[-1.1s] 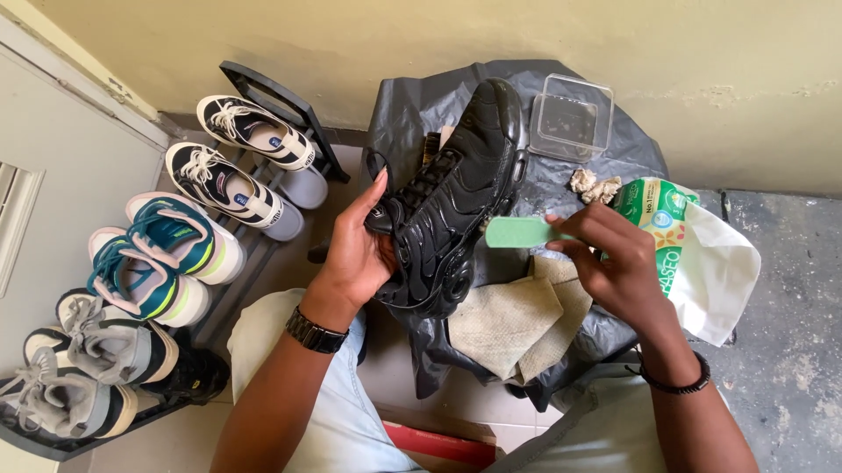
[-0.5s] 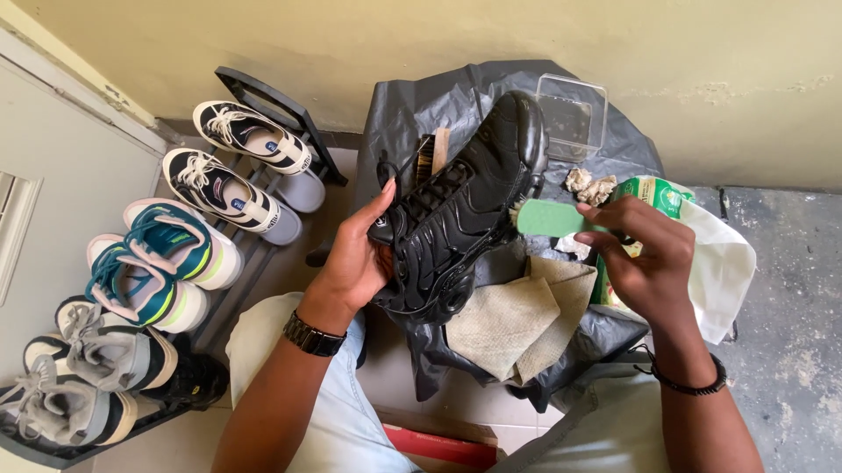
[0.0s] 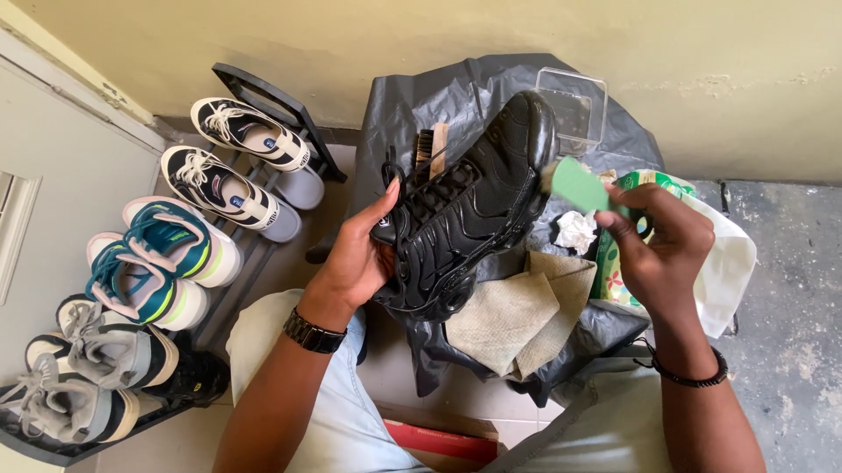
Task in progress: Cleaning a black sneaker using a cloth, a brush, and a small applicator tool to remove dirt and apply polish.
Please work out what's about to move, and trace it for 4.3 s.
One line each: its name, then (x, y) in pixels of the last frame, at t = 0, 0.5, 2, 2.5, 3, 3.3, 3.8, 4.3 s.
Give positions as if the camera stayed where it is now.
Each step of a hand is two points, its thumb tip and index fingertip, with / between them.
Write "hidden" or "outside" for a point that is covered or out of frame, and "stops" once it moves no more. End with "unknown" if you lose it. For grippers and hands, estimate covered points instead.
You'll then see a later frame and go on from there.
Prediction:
black sneaker: (467, 208) (468, 208) (470, 209) (469, 207) (464, 207) (454, 201) (440, 200) (436, 200)
green brush: (587, 191) (575, 204) (578, 203) (568, 205) (548, 233) (545, 216) (524, 211) (475, 271)
left hand: (395, 186)/(425, 177) (397, 187)/(426, 179) (402, 189)/(439, 183) (400, 186)/(430, 176) (392, 181)/(433, 189) (389, 177)/(432, 187) (375, 172)/(420, 184) (368, 167)/(413, 176)
right hand: (595, 209)/(614, 207) (590, 216)/(610, 220) (591, 220)/(610, 218) (587, 219)/(604, 225) (564, 233)/(575, 236) (554, 226)/(567, 233) (536, 221)/(545, 226) (488, 272)/(497, 272)

